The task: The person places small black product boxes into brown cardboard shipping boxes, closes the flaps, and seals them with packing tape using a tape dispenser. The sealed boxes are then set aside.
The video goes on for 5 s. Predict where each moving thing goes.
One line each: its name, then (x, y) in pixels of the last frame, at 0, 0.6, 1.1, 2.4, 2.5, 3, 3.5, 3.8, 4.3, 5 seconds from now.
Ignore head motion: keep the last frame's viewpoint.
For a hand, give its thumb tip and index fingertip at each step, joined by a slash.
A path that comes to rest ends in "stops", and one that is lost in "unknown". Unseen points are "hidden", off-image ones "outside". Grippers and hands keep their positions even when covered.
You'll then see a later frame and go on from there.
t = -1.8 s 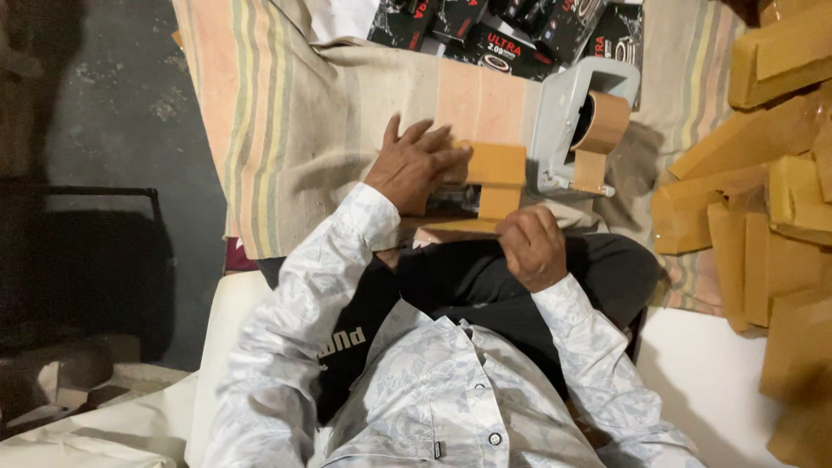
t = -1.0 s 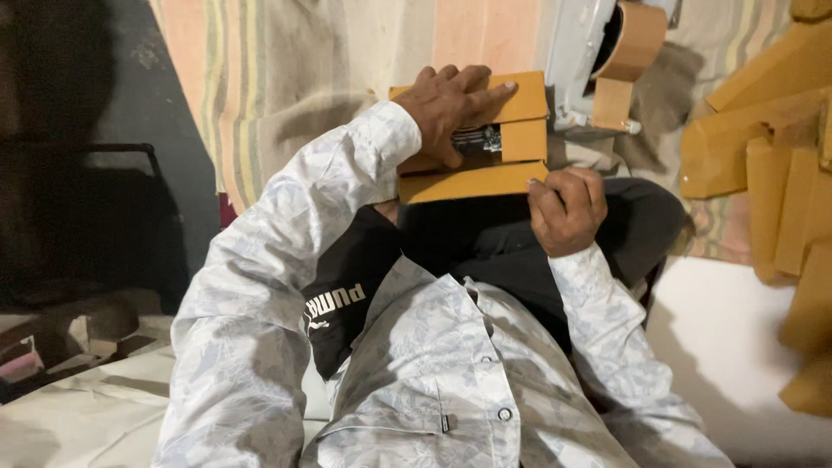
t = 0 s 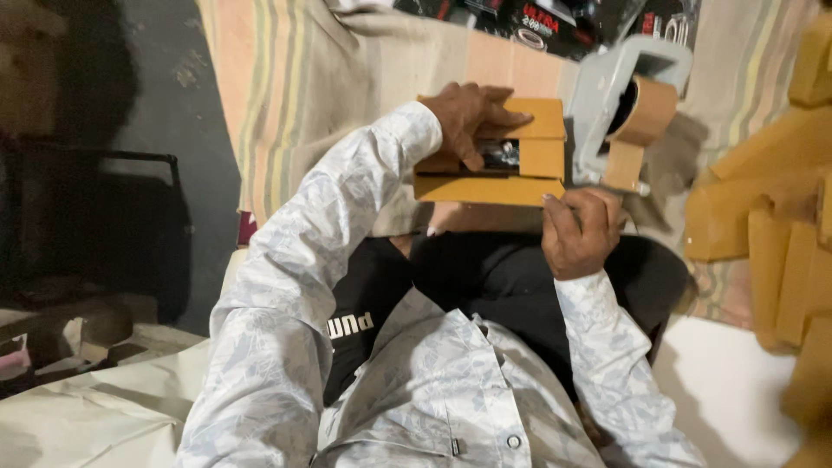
brown cardboard shipping box: (491, 151) (485, 146) (479, 149) (472, 133) (470, 132) (471, 140) (472, 126) (473, 133) stops
strip of brown packing tape: hidden hidden hidden (621, 177) (613, 201) (588, 220) (525, 191) (482, 134) (472, 132) (479, 135)
left hand: (472, 173)/(531, 117) (484, 170)/(518, 118) (501, 204)/(515, 139) (511, 158)/(576, 149) (511, 156)/(577, 150) (515, 162)/(578, 158) (480, 162)/(462, 103) (462, 165)/(437, 112) (472, 176)/(446, 119) (457, 164)/(457, 127)
right hand: (548, 205)/(547, 201) (533, 189)/(543, 169) (516, 173)/(531, 142) (631, 169)/(625, 189) (620, 189)/(615, 213) (581, 219)/(581, 226) (545, 198)/(537, 208) (475, 119)/(489, 123) (464, 121)/(487, 120) (540, 44)/(564, 56)

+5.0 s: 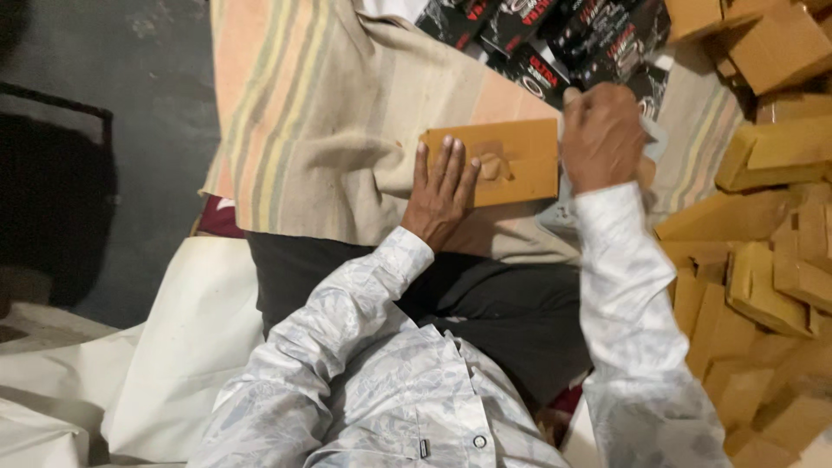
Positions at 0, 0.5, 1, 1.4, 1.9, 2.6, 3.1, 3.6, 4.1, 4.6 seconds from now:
left hand: (465, 190)/(473, 156) (465, 189)/(474, 158) (463, 192)/(469, 155) (466, 199)/(458, 153) (467, 215)/(438, 154) (462, 211)/(440, 157) (467, 173)/(477, 130) (470, 185)/(450, 184) (512, 149)/(494, 96) (534, 153)/(521, 94)
right hand: (565, 103)/(581, 119) (519, 167)/(525, 170) (527, 171)/(543, 166) (477, 190)/(518, 138) (465, 143)/(495, 96) (486, 134)/(528, 98) (474, 180)/(519, 154) (489, 117)/(525, 74) (486, 182)/(512, 139) (496, 219)/(523, 186)

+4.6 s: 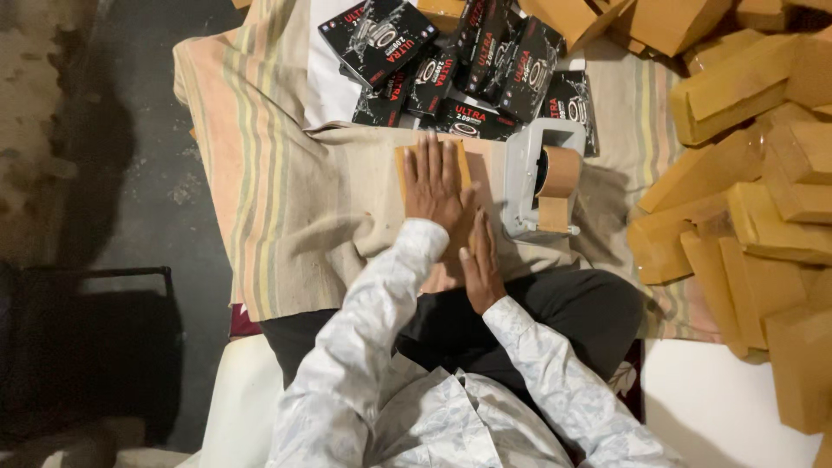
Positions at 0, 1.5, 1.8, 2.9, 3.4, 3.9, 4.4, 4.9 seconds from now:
brown cardboard shipping box: (435, 198) (422, 173) (419, 181) (416, 172) (432, 171) (455, 172) (455, 169) (444, 158)
left hand: (479, 182)/(447, 138) (451, 163)/(390, 130) (451, 169)/(396, 135) (442, 162)/(394, 134) (456, 164)/(404, 152) (448, 165)/(424, 137) (459, 155)/(436, 119) (431, 158)/(445, 147)
right hand: (463, 250)/(479, 213) (459, 131)/(462, 117) (462, 163)/(472, 134) (451, 151)/(459, 121) (456, 187)/(483, 164) (449, 127)/(470, 94) (462, 191)/(488, 160) (445, 199)/(459, 157)

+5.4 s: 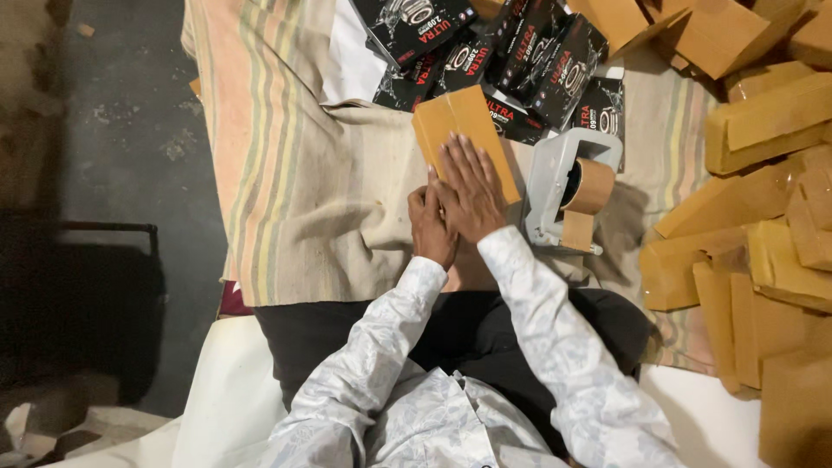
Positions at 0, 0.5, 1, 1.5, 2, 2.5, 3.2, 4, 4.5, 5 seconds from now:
brown cardboard shipping box: (465, 153) (464, 163) (473, 207) (469, 210) (469, 200) (468, 202) (473, 207) (439, 187) stops
left hand: (449, 206)/(430, 169) (434, 192)/(421, 165) (494, 140)/(479, 138) (497, 216)/(472, 170) (493, 308)/(509, 256) (481, 285)/(512, 260) (487, 154)/(483, 131) (402, 161)/(379, 131) (381, 161)/(374, 136) (384, 156)/(382, 134)
right hand: (436, 182)/(447, 142) (436, 166)/(476, 119) (454, 242)/(509, 203) (491, 255)/(514, 220) (518, 249)/(516, 225) (518, 242)/(514, 220) (520, 242)/(519, 218) (488, 163)/(497, 135) (390, 206)/(403, 153) (471, 222)/(504, 193)

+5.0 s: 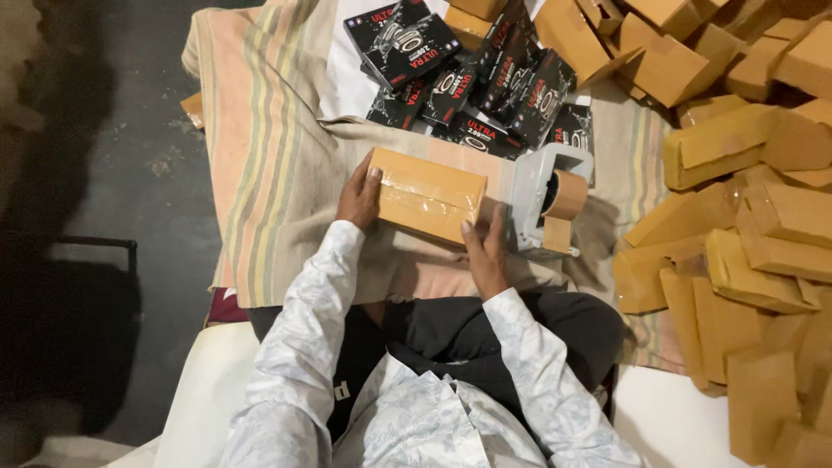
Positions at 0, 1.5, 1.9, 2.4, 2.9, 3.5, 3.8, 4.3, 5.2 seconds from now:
left hand: (378, 169)/(375, 149) (437, 210)/(414, 180) (436, 208)/(416, 180) (439, 210)/(422, 183) (437, 209)/(419, 182) (437, 210)/(432, 187) (462, 214)/(474, 189) (496, 225)/(495, 193) (494, 220)/(490, 185)
right hand: (460, 229)/(489, 202) (525, 324)/(513, 328) (568, 279)/(559, 287) (551, 277)/(552, 295) (584, 270)/(572, 278) (576, 262)/(561, 267) (579, 262)/(562, 265) (634, 226)/(625, 234) outside

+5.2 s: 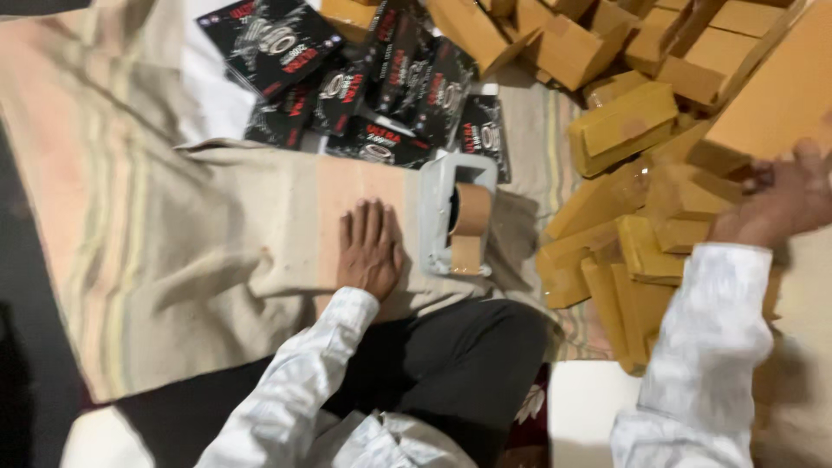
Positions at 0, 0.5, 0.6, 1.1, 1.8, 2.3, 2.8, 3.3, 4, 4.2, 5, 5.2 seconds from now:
brown cardboard shipping box: (780, 97) (301, 232) (302, 224) (310, 204) (322, 218) (320, 213) (325, 207) (339, 212) (338, 214) (341, 219) (336, 213) (329, 225)
black ULTRA product box: (484, 133) (484, 133) (484, 133) (484, 133) (484, 133) (487, 110) (433, 234) (388, 261) (327, 219) (324, 224) (347, 209) (326, 229)
left hand: (396, 243)/(385, 205) (195, 283)/(190, 262) (173, 284)/(161, 264) (282, 227)/(278, 176) (261, 230)/(264, 170) (277, 229)/(264, 166) (271, 224)/(263, 164) (269, 216)/(269, 160) (267, 232)/(254, 172) (275, 230)/(273, 195) (337, 215)/(340, 182) (316, 230)/(315, 207)
right hand: (784, 162)/(795, 145) (388, 284)/(364, 277) (381, 277)/(358, 272) (342, 227)/(367, 163) (490, 143)/(511, 142) (499, 154)/(512, 155) (498, 244)/(509, 207) (408, 222)/(418, 198) (354, 223)/(378, 161) (362, 223)/(381, 170) (393, 240)/(404, 210) (362, 241)/(373, 213)

